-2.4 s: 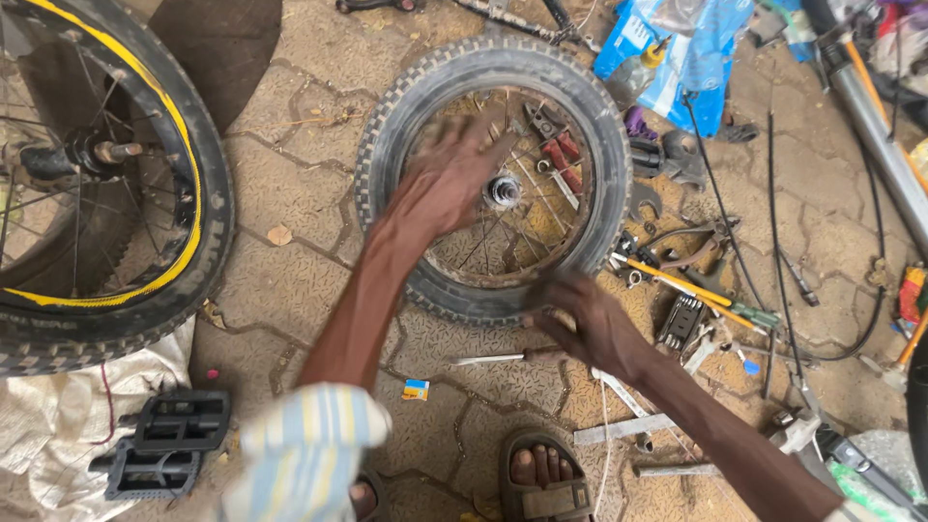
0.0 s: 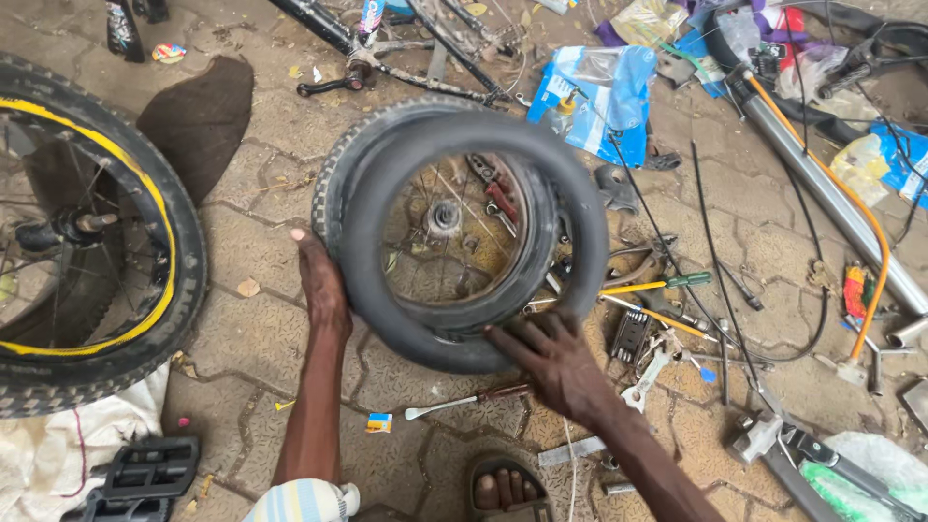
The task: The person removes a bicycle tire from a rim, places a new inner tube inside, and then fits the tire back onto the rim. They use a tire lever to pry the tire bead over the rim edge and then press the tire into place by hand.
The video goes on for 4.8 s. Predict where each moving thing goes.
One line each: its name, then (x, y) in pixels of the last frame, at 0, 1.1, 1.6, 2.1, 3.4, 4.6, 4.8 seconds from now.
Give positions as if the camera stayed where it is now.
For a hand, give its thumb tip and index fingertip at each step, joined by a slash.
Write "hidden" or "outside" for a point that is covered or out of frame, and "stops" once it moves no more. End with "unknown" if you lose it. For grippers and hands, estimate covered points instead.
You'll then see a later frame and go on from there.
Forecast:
small spoked bicycle wheel with knobby tire: (439, 218) (432, 220) (418, 216) (438, 227) (442, 217) stops
black rubber inner tube: (473, 242) (581, 157) (444, 233) (459, 245) (439, 205) (447, 205) (448, 206)
left hand: (287, 228)/(309, 233) (216, 200)/(292, 171) (351, 263)/(295, 238) (374, 282)/(321, 256) (400, 298)/(345, 303) (403, 290)/(339, 306) (404, 289)/(339, 304)
right hand: (526, 359)/(501, 328) (798, 103)/(743, 91) (541, 231)/(588, 183) (554, 310)/(581, 270) (431, 290)/(438, 281) (446, 269)/(439, 264) (457, 265)/(446, 263)

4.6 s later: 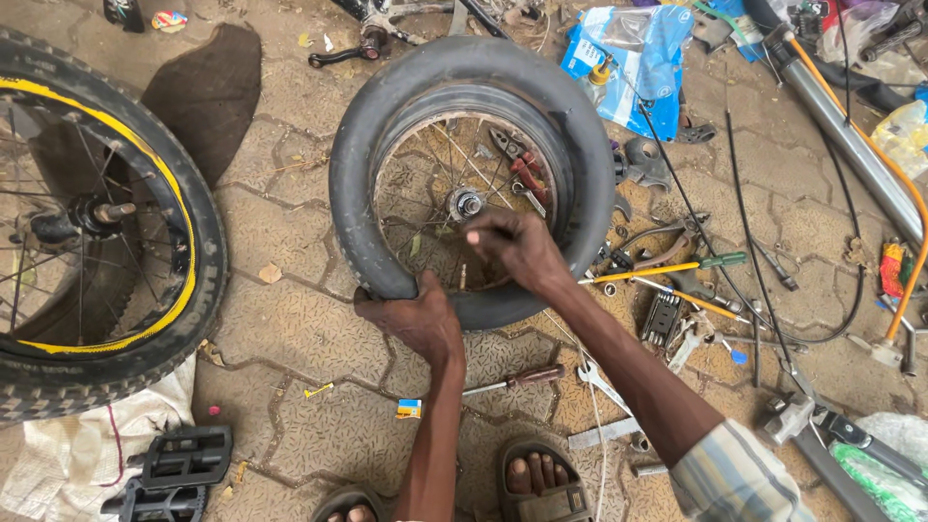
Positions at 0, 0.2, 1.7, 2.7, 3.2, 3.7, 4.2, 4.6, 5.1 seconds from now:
black rubber inner tube: (471, 183) (473, 185) (457, 180) (458, 181) (462, 179) (452, 184) (459, 182) stops
left hand: (427, 272)/(362, 289) (428, 272)/(361, 288) (424, 284)/(445, 277) (423, 314)/(441, 290) (442, 318)/(459, 294) (449, 345)/(458, 289) (430, 314)/(458, 278) (437, 326)/(454, 274) (439, 325)/(456, 273)
right hand: (472, 251)/(464, 246) (482, 246)/(470, 244) (494, 293)/(476, 276) (485, 336)/(485, 287) (490, 337)/(484, 305) (591, 301)/(593, 303) (600, 321)/(606, 301) (501, 287)/(491, 277) (483, 282)/(468, 275)

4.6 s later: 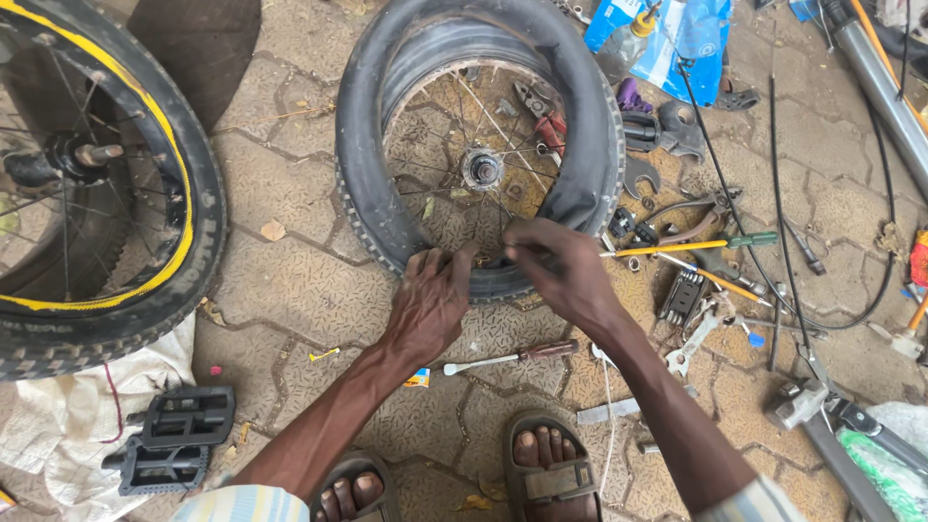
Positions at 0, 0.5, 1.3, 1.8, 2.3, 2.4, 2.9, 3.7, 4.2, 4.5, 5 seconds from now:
left hand: (448, 293)/(469, 240) (450, 292)/(472, 239) (456, 299)/(473, 239) (462, 307)/(478, 243) (460, 299)/(470, 239) (456, 293)/(469, 244) (462, 287)/(486, 262) (454, 277)/(480, 255) (444, 293)/(478, 225) (455, 302)/(495, 251) (455, 302)/(459, 292)
right hand: (520, 256)/(509, 245) (499, 250)/(483, 242) (628, 303)/(606, 290) unknown

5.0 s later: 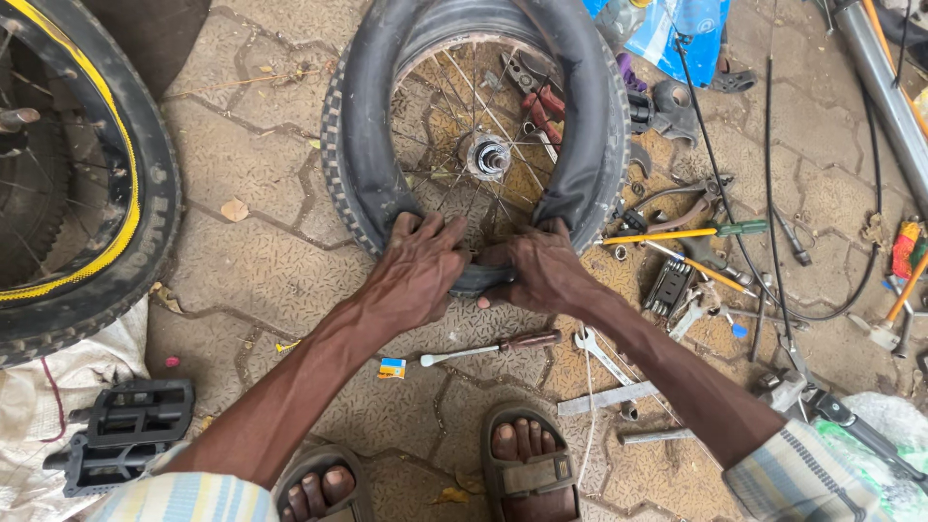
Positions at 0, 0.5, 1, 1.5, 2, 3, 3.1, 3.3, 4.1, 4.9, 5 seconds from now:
small spoked bicycle wheel with knobby tire: (480, 145) (474, 147) (496, 156) (496, 157) (493, 155) (487, 167) (486, 171) (490, 181) (491, 202) (486, 197) (484, 198)
black rubber inner tube: (477, 116) (472, 118) (499, 123) (497, 126) (492, 124) (480, 137) (478, 140) (483, 148) (479, 159) (471, 156) (463, 155)
left hand: (437, 287)/(441, 276) (431, 295)/(441, 270) (461, 306)/(460, 238) (453, 309)/(462, 241) (466, 314)/(456, 254) (462, 319)/(453, 275) (467, 324)/(457, 267) (457, 306)/(468, 271) (449, 335)/(455, 289) (451, 340)/(463, 279) (449, 347)/(458, 287)
right hand: (483, 310)/(483, 267) (474, 291)/(498, 275) (480, 309)/(477, 277) (474, 312)/(464, 280) (481, 295)/(470, 281) (487, 315)/(473, 294) (484, 318)/(475, 299) (486, 331)/(484, 301) (489, 343)/(489, 327) stops

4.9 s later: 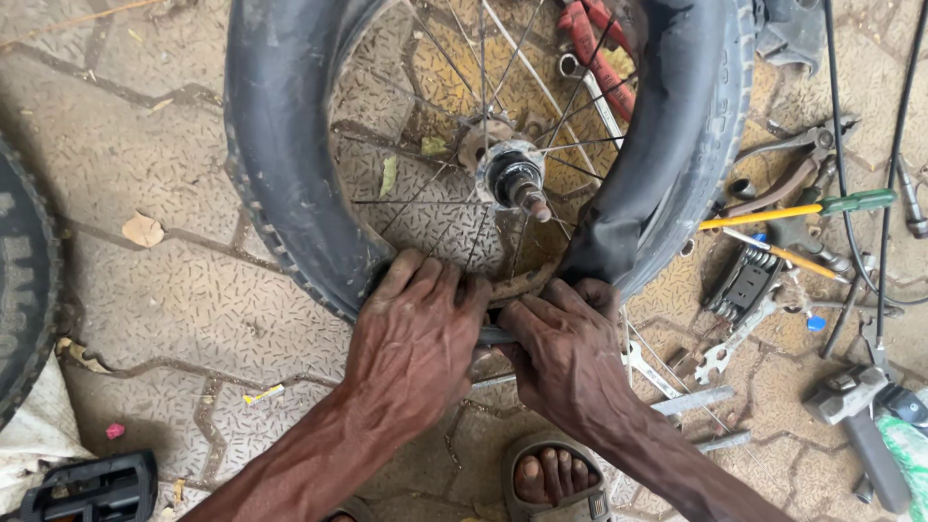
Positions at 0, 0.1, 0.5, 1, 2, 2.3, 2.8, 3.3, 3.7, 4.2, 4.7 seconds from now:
small spoked bicycle wheel with knobby tire: (500, 157) (497, 157) (503, 162) (504, 159) (485, 161) (484, 160) (487, 161) (501, 176) (498, 179) (500, 184) (496, 192)
black rubber inner tube: (476, 94) (464, 93) (475, 102) (472, 98) (445, 101) (440, 100) (446, 99) (472, 119) (462, 119) (458, 125) (448, 130)
left hand: (461, 352)/(473, 274) (459, 362)/(466, 283) (459, 357)/(473, 276) (461, 372)/(464, 294) (460, 362)/(460, 280) (458, 359)/(460, 284) (461, 363)/(462, 276) (463, 372)/(462, 282) (461, 376)/(461, 305) (454, 389)/(460, 306) (446, 367)/(461, 301)
right hand: (502, 347)/(505, 328) (502, 351)/(505, 334) (513, 354)/(509, 337) (510, 339)/(501, 313) (521, 359)/(498, 336) (507, 353)/(504, 335) (502, 347)/(499, 330) (499, 373)/(485, 355) (513, 374)/(487, 346) (515, 367)/(488, 340) (513, 392)/(497, 373)

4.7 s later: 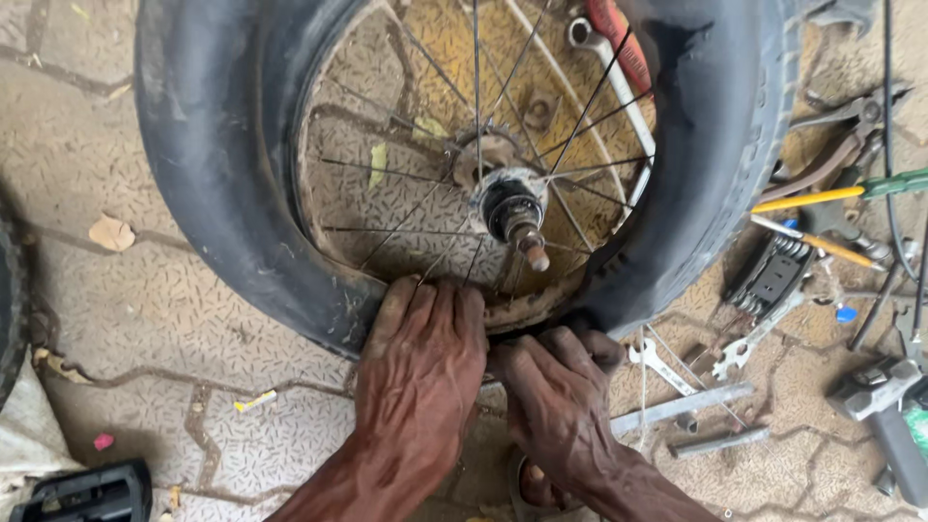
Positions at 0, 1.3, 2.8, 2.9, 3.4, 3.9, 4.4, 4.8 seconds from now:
small spoked bicycle wheel with knobby tire: (499, 177) (481, 187) (486, 186) (484, 183) (476, 169) (491, 184) (488, 184) (474, 194)
black rubber inner tube: (445, 109) (425, 119) (434, 115) (430, 109) (423, 102) (441, 119) (426, 122) (406, 138)
left hand: (448, 367)/(463, 297) (440, 389)/(456, 354) (444, 408)/(451, 306) (439, 407)/(447, 309) (449, 377)/(451, 293) (455, 384)/(454, 308) (458, 386)/(459, 298) (423, 408)/(451, 348)
right hand: (519, 390)/(502, 372) (538, 382)/(506, 348) (501, 385)/(484, 369) (500, 386)/(491, 374) (484, 370)/(494, 333) (498, 394)/(492, 303) (515, 384)/(494, 302) (503, 400)/(498, 347)

